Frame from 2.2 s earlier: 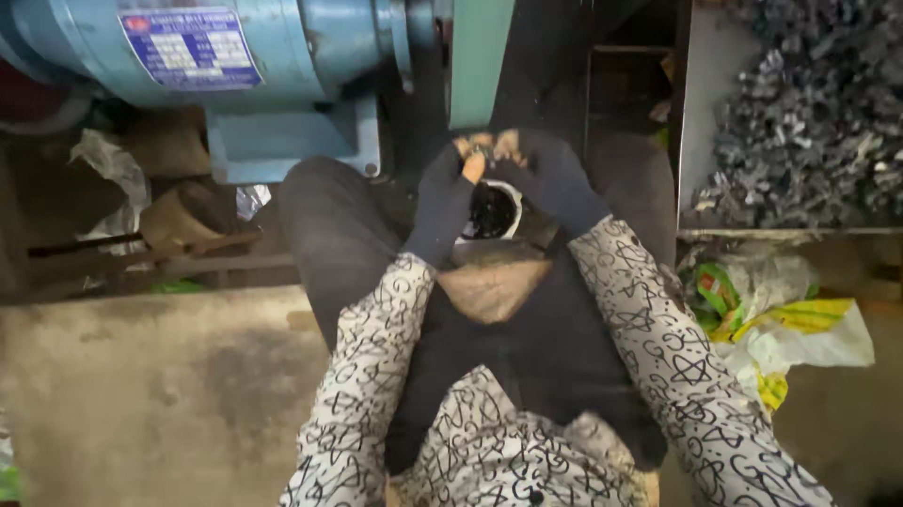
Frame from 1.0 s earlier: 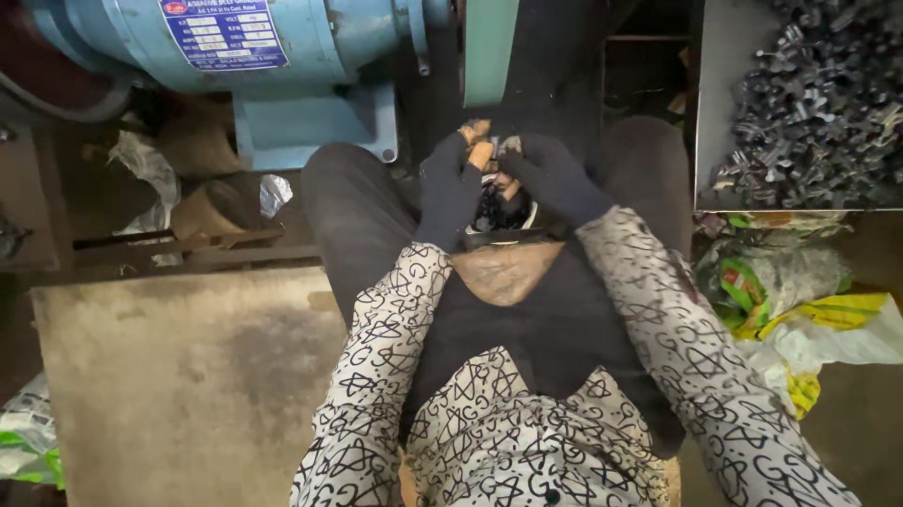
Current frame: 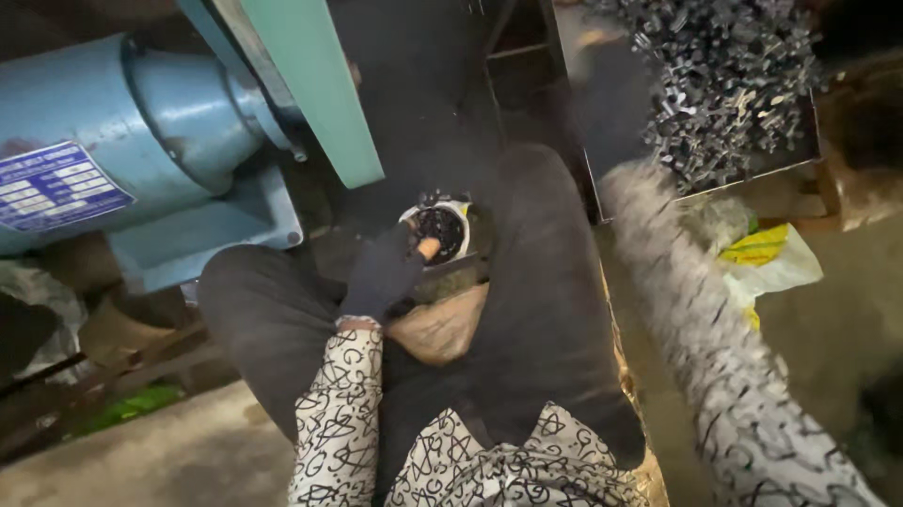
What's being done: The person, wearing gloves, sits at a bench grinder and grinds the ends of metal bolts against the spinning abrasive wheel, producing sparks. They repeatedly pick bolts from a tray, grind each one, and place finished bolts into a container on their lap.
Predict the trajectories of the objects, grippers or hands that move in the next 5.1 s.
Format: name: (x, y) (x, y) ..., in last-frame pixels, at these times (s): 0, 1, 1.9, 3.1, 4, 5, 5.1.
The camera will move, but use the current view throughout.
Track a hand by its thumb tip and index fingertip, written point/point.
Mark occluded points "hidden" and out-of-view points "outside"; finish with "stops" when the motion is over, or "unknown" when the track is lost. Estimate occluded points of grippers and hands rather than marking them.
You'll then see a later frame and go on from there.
small metal bolt piece: hidden (377, 190) (390, 173) (406, 175) (398, 179) hidden hidden
left hand: (428, 244)/(412, 226) (360, 199)/(370, 188) (386, 196)/(394, 195) (391, 198)/(392, 194) (380, 200)/(386, 192) (377, 192)/(399, 183) (360, 194)/(376, 183)
right hand: (547, 100)/(563, 74) (383, 215)/(376, 221) (398, 189)/(387, 187) (417, 186)/(411, 183) (405, 181)/(401, 183) (434, 178)/(426, 162) (414, 195)/(411, 193)

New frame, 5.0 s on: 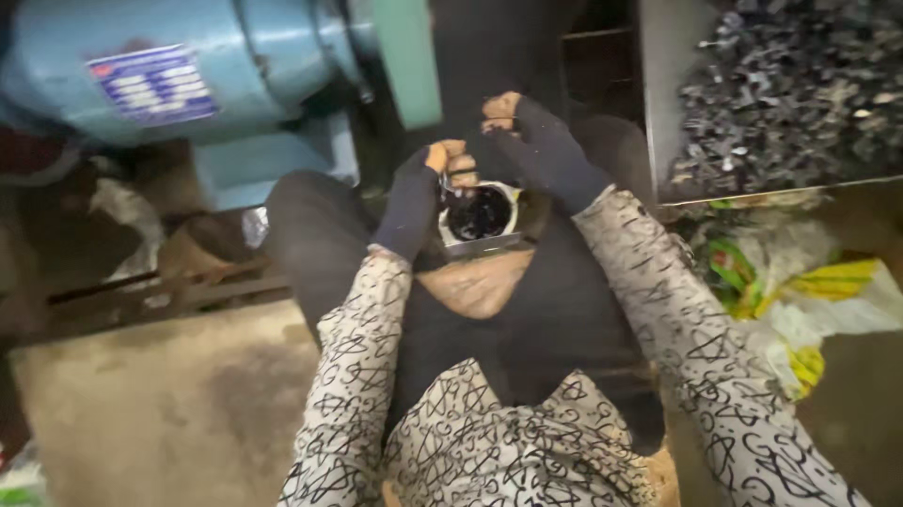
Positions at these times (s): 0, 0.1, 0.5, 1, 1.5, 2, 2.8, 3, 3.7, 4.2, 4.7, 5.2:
small metal bolt piece: (447, 183) (434, 186) (438, 147) (438, 146) (454, 134) (442, 140) (452, 155) (451, 151) (445, 139) hidden hidden hidden
small metal bolt piece: hidden hidden hidden hidden hidden hidden hidden hidden hidden hidden (561, 80) (500, 112)
left hand: (438, 146)/(460, 142) (422, 146)/(439, 139) (423, 152)/(432, 144) (431, 158)/(435, 154) (448, 152)/(452, 154) (429, 148)/(438, 142) (442, 161)/(442, 146) (438, 167)/(434, 145) (430, 152)/(429, 158) (462, 179)/(457, 164) (474, 162)/(482, 152) (432, 165)/(440, 149)
right hand: (495, 136)/(490, 120) (473, 151)/(470, 150) (441, 169)/(435, 172) (441, 159)/(436, 157) (462, 150)/(449, 144) (453, 149)/(447, 153) (471, 179)/(463, 158) (461, 162)/(450, 165) (452, 145)/(446, 153) (552, 106)/(553, 89) (609, 64)/(601, 66) (444, 189)/(438, 195)

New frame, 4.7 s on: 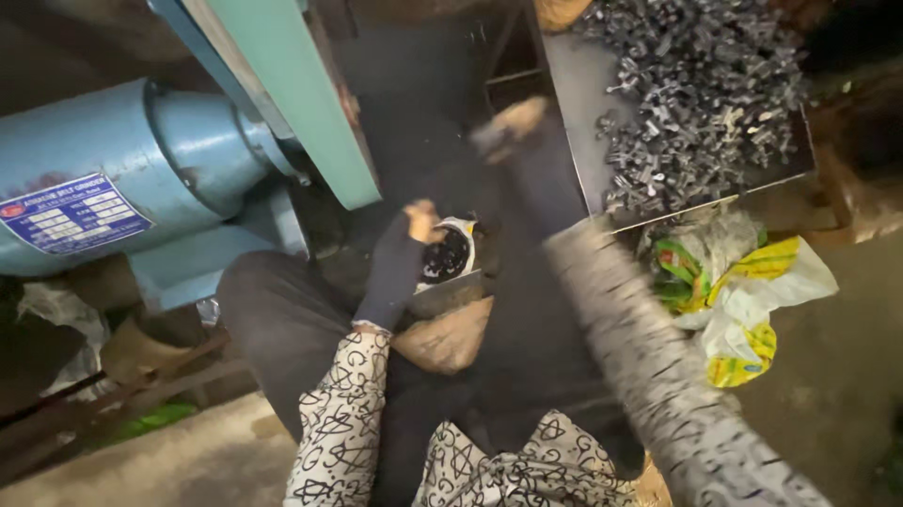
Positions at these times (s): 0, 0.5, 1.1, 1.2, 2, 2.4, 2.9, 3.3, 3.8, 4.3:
small metal bolt piece: (487, 139) (436, 173) (384, 208) (384, 211) (388, 219) (379, 199) (400, 202) (393, 228) (388, 202) hidden
left hand: (419, 221)/(426, 208) (378, 231)/(384, 213) (379, 219)/(386, 214) (379, 224)/(384, 216) (380, 224)/(390, 214) (373, 213)/(379, 208) (393, 217)/(396, 207) (378, 228)/(374, 210) (374, 217)/(374, 215) (419, 245)/(413, 243)
right hand: (527, 121)/(520, 124) (394, 252)/(390, 258) (391, 228)/(388, 231) (398, 227)/(393, 226) (402, 220)/(406, 223) (392, 200)/(395, 198) (413, 201)/(408, 196) (402, 250)/(403, 248) (394, 207)/(396, 215) (507, 149)/(520, 139)

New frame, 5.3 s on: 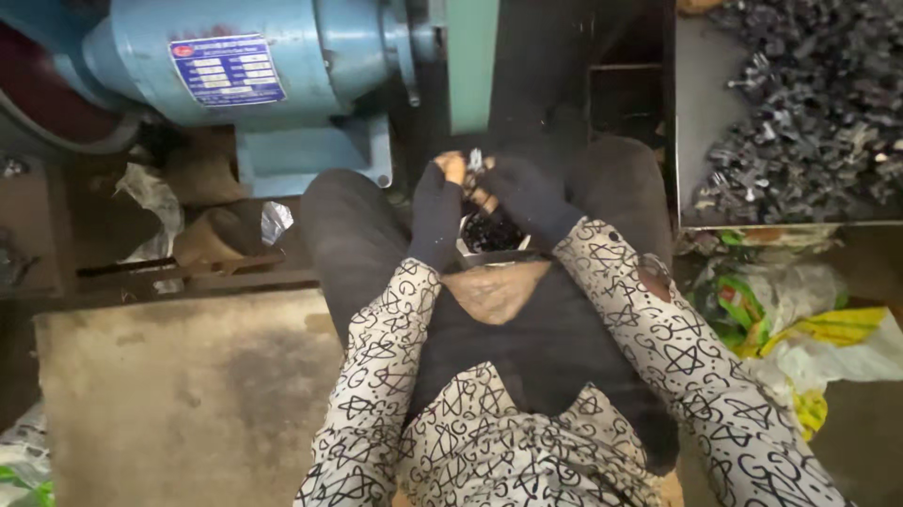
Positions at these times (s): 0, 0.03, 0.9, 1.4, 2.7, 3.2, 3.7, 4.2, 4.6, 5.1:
small metal bolt piece: (476, 162) (476, 153) (488, 143) (484, 160) (484, 156) (497, 145) hidden hidden hidden hidden
small metal bolt piece: hidden hidden hidden hidden hidden hidden hidden (613, 118) (488, 184) (478, 147)
left hand: (462, 164)/(470, 155) (463, 162)/(471, 155) (482, 157)/(486, 161) (477, 166)/(486, 158) (467, 163)/(466, 153) (471, 157)/(473, 152) (521, 227)/(513, 214) (506, 180)/(508, 172) (472, 169)/(486, 163) (473, 160)/(482, 153)
right hand: (480, 182)/(468, 188) (482, 176)/(470, 181) (495, 155)/(483, 155) (491, 176)/(486, 174) (489, 165)/(480, 172) (503, 154)/(491, 156) (713, 154)/(715, 138) (604, 108)/(631, 97) (494, 192)/(491, 196) (485, 166)/(472, 164)

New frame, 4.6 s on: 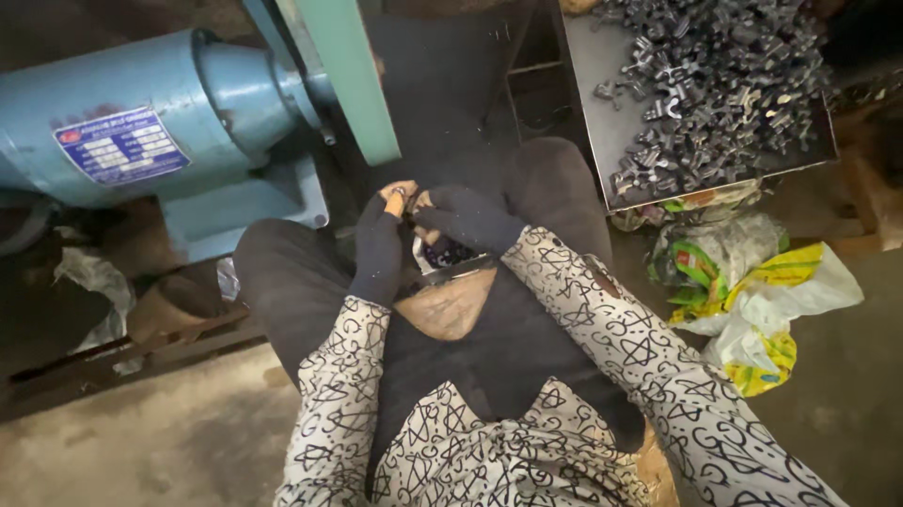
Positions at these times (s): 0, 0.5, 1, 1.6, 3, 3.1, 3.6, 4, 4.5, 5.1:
small metal bolt piece: (413, 206) (395, 172) (398, 179) (407, 177) (413, 188) (408, 193) (406, 171) (424, 175) hidden hidden
small metal bolt piece: hidden hidden hidden hidden hidden hidden hidden hidden (502, 121) (399, 190)
left hand: (396, 194)/(409, 186) (393, 186)/(401, 177) (394, 190)/(401, 180) (402, 187)/(407, 174) (398, 192)/(402, 179) (398, 196)/(392, 177) (391, 183)/(395, 184) (414, 193)/(412, 195) (444, 203)/(449, 196) (388, 188)/(398, 179)
right hand: (419, 213)/(419, 217) (406, 190)/(394, 189) (408, 195)/(403, 194) (419, 186)/(414, 182) (428, 196)/(418, 182) (420, 206)/(416, 200) (412, 179)/(409, 181) (446, 176)/(445, 174) (521, 126)/(508, 116) (402, 206)/(399, 214)

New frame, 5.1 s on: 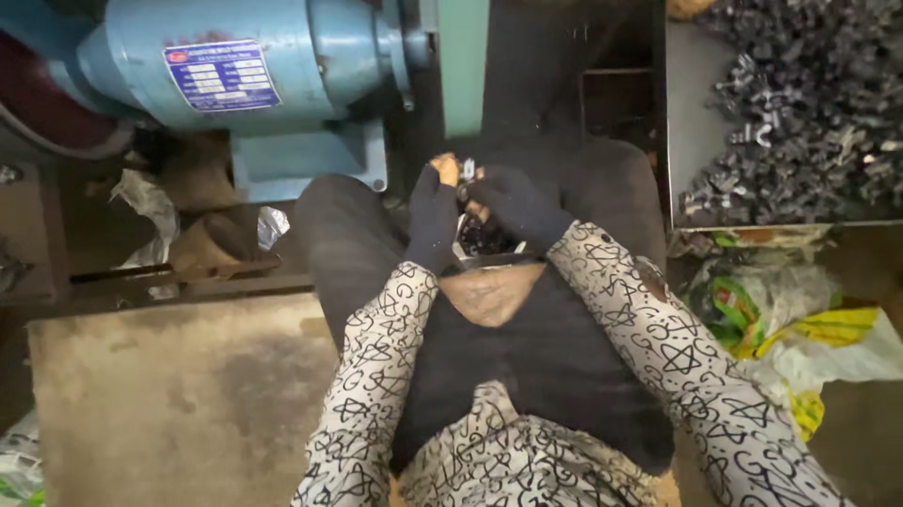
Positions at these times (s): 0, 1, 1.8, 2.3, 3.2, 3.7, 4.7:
small metal bolt piece: (468, 170) (485, 148) (474, 152) (485, 166) (491, 141) hidden hidden
left hand: (459, 166)/(469, 159) (475, 164)/(481, 164) (461, 163)/(468, 160) (471, 171)/(478, 160) (470, 164)/(467, 157) (513, 212)/(504, 197) (456, 165)/(466, 162)
right hand: (468, 187)/(463, 195) (492, 164)/(486, 160) (484, 154)/(487, 163) (496, 180)/(492, 157) (496, 154)/(485, 151) (701, 139)/(705, 133) (475, 192)/(464, 195)

